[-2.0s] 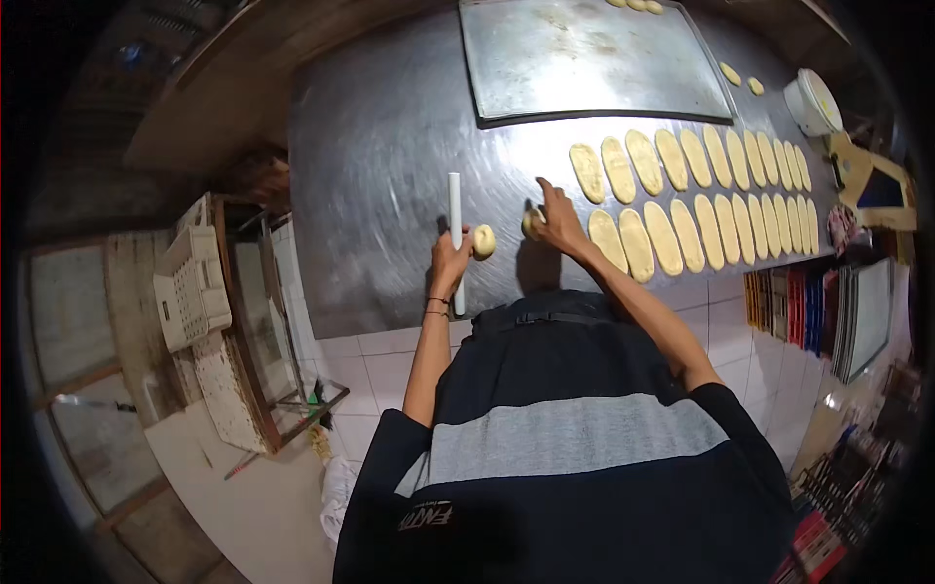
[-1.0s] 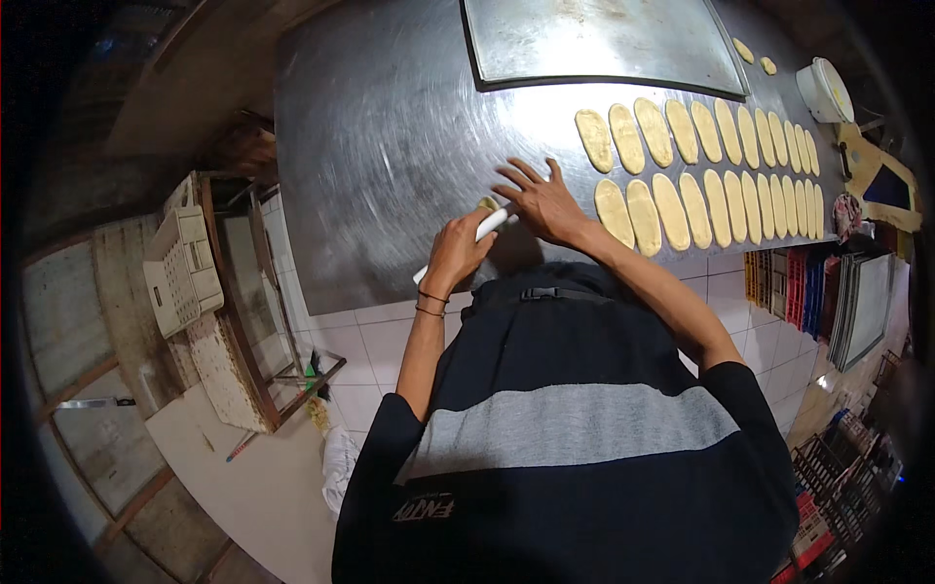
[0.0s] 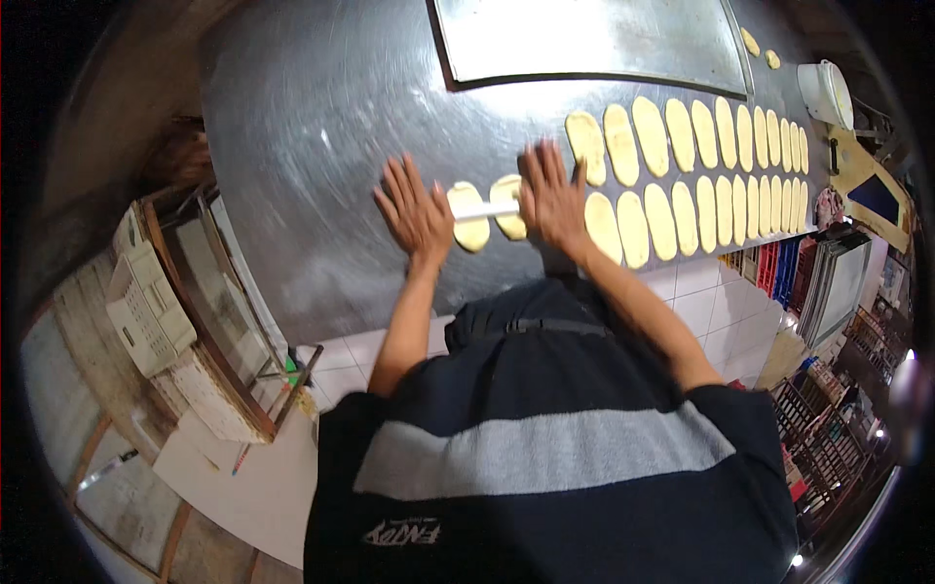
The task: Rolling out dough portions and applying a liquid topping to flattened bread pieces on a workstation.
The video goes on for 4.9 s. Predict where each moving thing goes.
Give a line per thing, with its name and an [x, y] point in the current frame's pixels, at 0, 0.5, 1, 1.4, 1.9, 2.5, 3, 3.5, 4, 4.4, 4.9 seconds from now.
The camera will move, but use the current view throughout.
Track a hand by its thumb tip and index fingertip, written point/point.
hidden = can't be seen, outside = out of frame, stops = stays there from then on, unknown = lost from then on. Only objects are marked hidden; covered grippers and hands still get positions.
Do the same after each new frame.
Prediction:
white rolling pin: [486, 209] [525, 194] [506, 167] [493, 179] [523, 196] [409, 93] [416, 70] [403, 83] [437, 108] stops
yellow dough piece: [511, 207] [511, 207] [511, 207] [511, 207] [511, 207] [500, 114] [644, 140] [626, 95] [577, 117] [552, 113] [588, 106]
yellow dough piece: [467, 216] [467, 216] [467, 216] [467, 216] [467, 216] [467, 216] [467, 216] [467, 216] [467, 216] [467, 216] [474, 129]
left hand: [436, 183]/[407, 155] [442, 166]/[403, 138] [420, 132]/[380, 108] [419, 185]/[407, 166] [445, 171]/[413, 144] [386, 141]/[373, 134] [385, 121]/[364, 105] [360, 133]/[341, 120] [513, 115]/[513, 88] [429, 97]/[435, 76] [376, 193]/[379, 179]
right hand: [523, 187]/[526, 149] [537, 162]/[541, 122] [512, 121]/[515, 82] [504, 166]/[504, 137] [523, 161]/[535, 125] [496, 148]/[481, 118] [544, 114]/[543, 100] [582, 88]/[567, 57] [527, 153]/[520, 138] [522, 172]/[514, 145] [468, 156]/[457, 138]

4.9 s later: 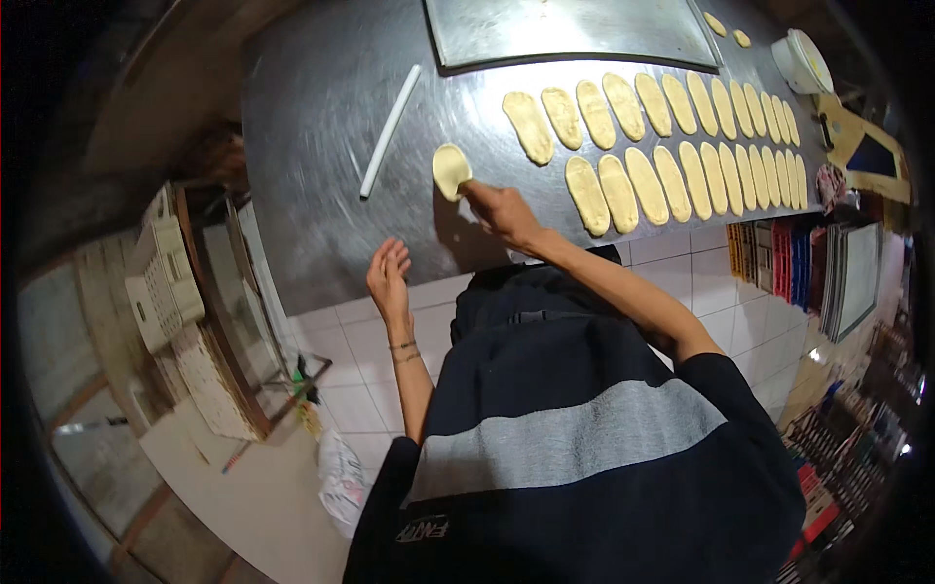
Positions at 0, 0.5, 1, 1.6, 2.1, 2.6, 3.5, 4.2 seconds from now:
white rolling pin: [389, 130] [389, 130] [389, 130] [364, 159] [384, 234] [413, 278] [377, 215] [485, 171]
yellow dough piece: [451, 171] [551, 192] [541, 186] [567, 218] stops
yellow dough piece: hidden hidden hidden hidden outside outside [464, 219] [518, 192]
yellow dough piece: hidden hidden hidden hidden outside outside [448, 212] [500, 182]
left hand: [388, 250]/[392, 238] [449, 189]/[455, 176] [516, 170]/[520, 163] [358, 169]/[350, 156] [392, 252]/[368, 245] [413, 311]/[389, 299] [395, 216]/[389, 213] [505, 173]/[495, 164]
right hand: [473, 213]/[462, 196] [569, 201]/[539, 172] [531, 213]/[523, 203] [570, 306]/[561, 286] [591, 83]/[586, 57] outside [477, 239]/[467, 210] [535, 195]/[529, 167]

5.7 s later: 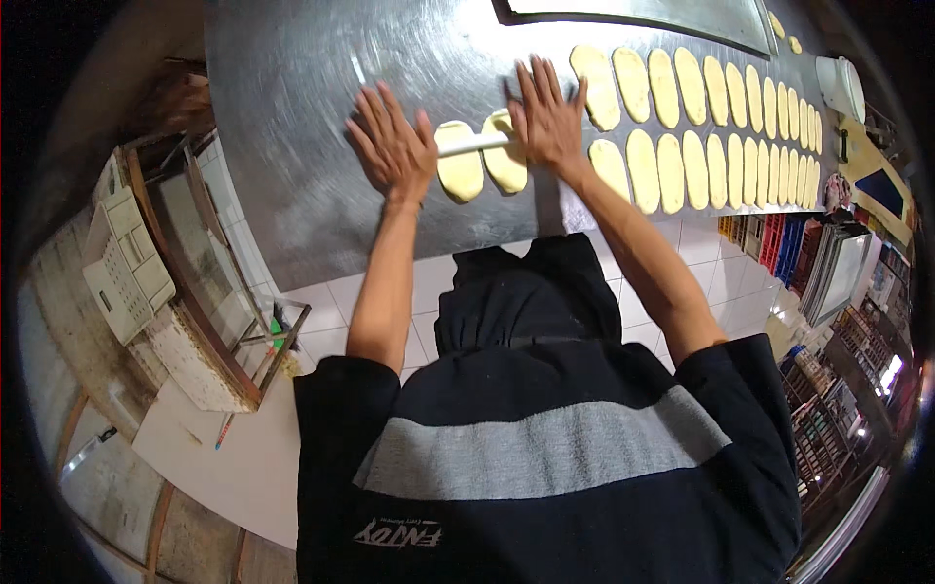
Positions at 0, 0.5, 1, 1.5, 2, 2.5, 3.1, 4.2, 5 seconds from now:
white rolling pin: [473, 145] [458, 141] [472, 169] [411, 112] [385, 77] [352, 127] [352, 127] [356, 32] [325, 46]
yellow dough piece: [504, 152] [504, 152] [504, 152] [504, 152] [536, 125] [477, 51] [450, 102] [542, 98] [542, 98]
yellow dough piece: [459, 161] [459, 161] [459, 161] [459, 161] [459, 161] [459, 161] [459, 161] [576, 137] [519, 133]
left hand: [427, 111]/[388, 82] [417, 116]/[382, 91] [429, 179]/[405, 151] [377, 151]/[368, 144] [395, 132]/[377, 111] [425, 67]/[429, 50] [392, 89]/[405, 78] [389, 61]/[354, 34] [448, 67]/[458, 55]
right hand: [513, 103]/[521, 65] [493, 112]/[507, 76] [511, 176]/[514, 141] [503, 153]/[494, 127] [544, 135]/[545, 119] [500, 77]/[480, 36] [439, 182]/[435, 163] [558, 120]/[542, 90] [507, 187]/[501, 160]

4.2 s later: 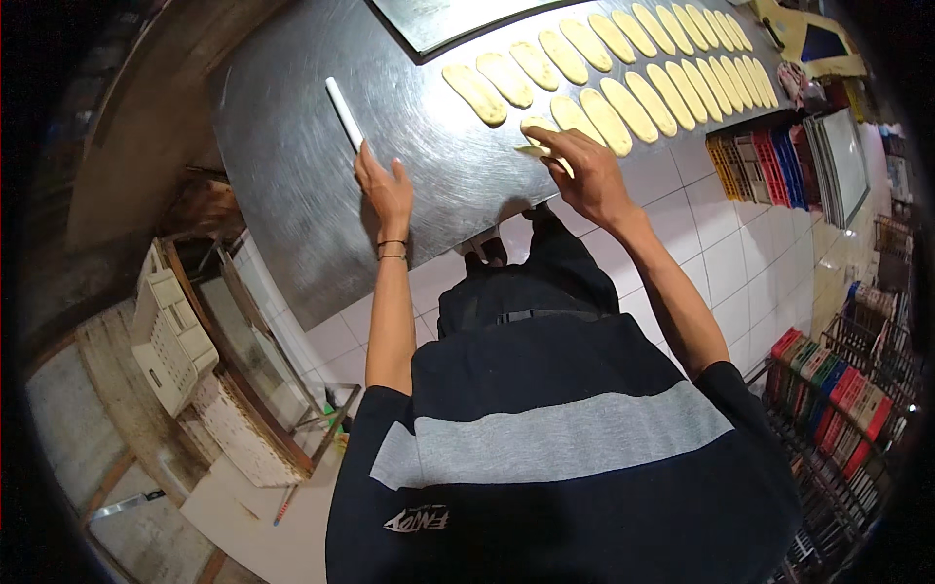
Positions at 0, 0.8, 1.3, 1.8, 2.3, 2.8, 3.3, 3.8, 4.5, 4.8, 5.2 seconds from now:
white rolling pin: [355, 137] [334, 157] [327, 253] [332, 272] [342, 239] [371, 200] [390, 260] [451, 231] [451, 188] [445, 202] [459, 233]
yellow dough piece: [544, 152] [513, 182] [543, 198] stops
yellow dough piece: hidden hidden outside outside [539, 78] [506, 97] [466, 199] [434, 196] stops
left hand: [394, 160]/[356, 142] [445, 152]/[452, 140] [354, 246]/[325, 250] [369, 275]/[324, 281] [374, 243]/[331, 251] [371, 226]/[356, 215] [416, 283]/[401, 277] [456, 240]/[448, 219] [393, 177]/[356, 163] [410, 195]/[376, 175] [435, 253]/[409, 229]
right hand: [552, 166]/[527, 142] [534, 249]/[520, 225] [545, 226]/[528, 213] [554, 1]/outside [528, 142]/[528, 126] [491, 117]/[496, 107] [476, 201]/[466, 170] [500, 187]/[478, 158] [474, 130]/[470, 97] [472, 158]/[464, 125] [498, 231]/[495, 196]

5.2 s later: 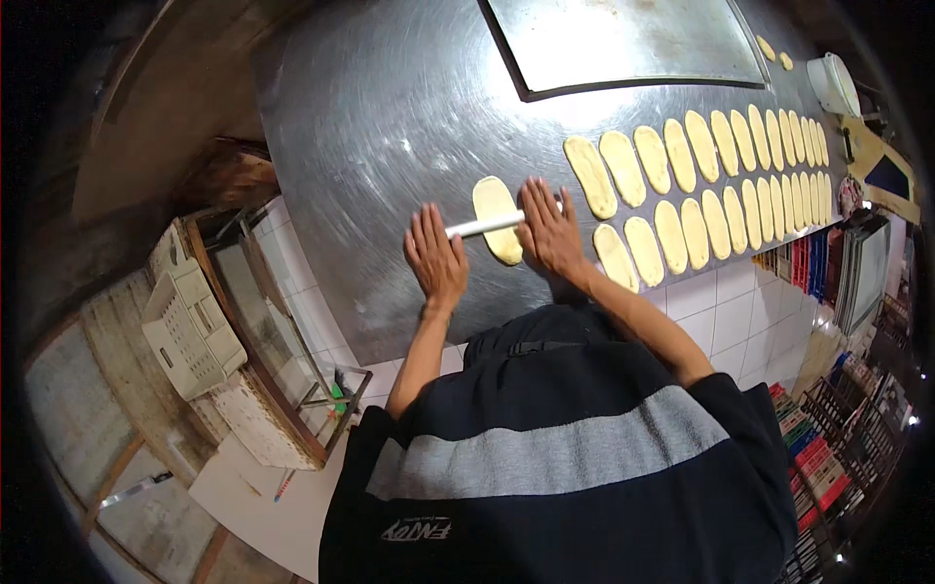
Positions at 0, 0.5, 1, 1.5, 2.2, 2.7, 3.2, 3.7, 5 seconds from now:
white rolling pin: [489, 223] [497, 223] [401, 194] [397, 153] [402, 200] [402, 200] [387, 168] [387, 138] [678, 6]
yellow dough piece: [498, 220] [498, 220] [498, 220] [495, 206] [516, 177] [529, 175] [516, 185] stops
left hand: [454, 230]/[432, 202] [459, 203]/[433, 178] [415, 229]/[403, 216] [425, 191]/[402, 172] [474, 163]/[468, 148] [495, 159]/[493, 145] [415, 142]/[401, 124] [367, 171]/[358, 157] [527, 205]/[534, 190]
right hand: [522, 220]/[526, 185] [519, 193]/[523, 157] [517, 222]/[501, 194] [517, 208]/[511, 188] [546, 206]/[531, 192] [523, 221]/[513, 213] [498, 214]/[491, 194] [620, 259]/[620, 251] [558, 305]/[556, 301]

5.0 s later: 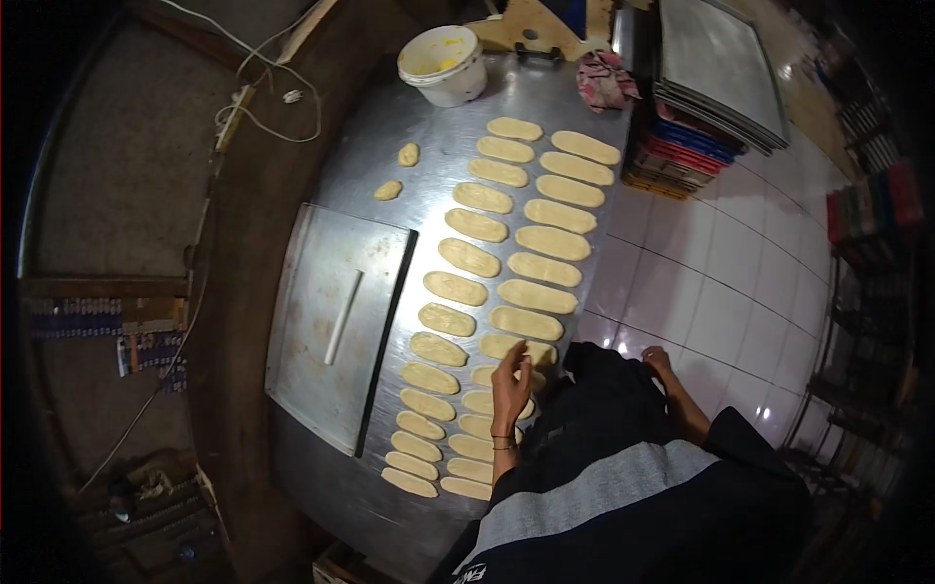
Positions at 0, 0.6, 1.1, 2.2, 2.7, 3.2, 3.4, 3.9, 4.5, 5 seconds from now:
pink patterned cloth: [606, 82] [606, 82] [532, 192] [745, 238] [755, 188] [802, 152] [810, 119] [767, 51] [751, 28] [737, 13]
left hand: [520, 364]/[514, 348] [469, 354]/[471, 340] [503, 289]/[493, 271] [616, 299]/[644, 276] [675, 230]/[683, 227] [762, 206]/[773, 193] [748, 183]/[754, 176] [730, 74]/[729, 71] [720, 41]/[723, 47] [689, 32]/[695, 37]
right hand: [639, 355]/[635, 354] [637, 221]/[635, 212] [528, 290]/[523, 261] [673, 294]/[681, 270] [708, 264]/[717, 247] [768, 224]/[756, 208] [761, 177]/[763, 172] [730, 91]/[728, 87] [754, 56]/[764, 51] [704, 43]/[700, 15]

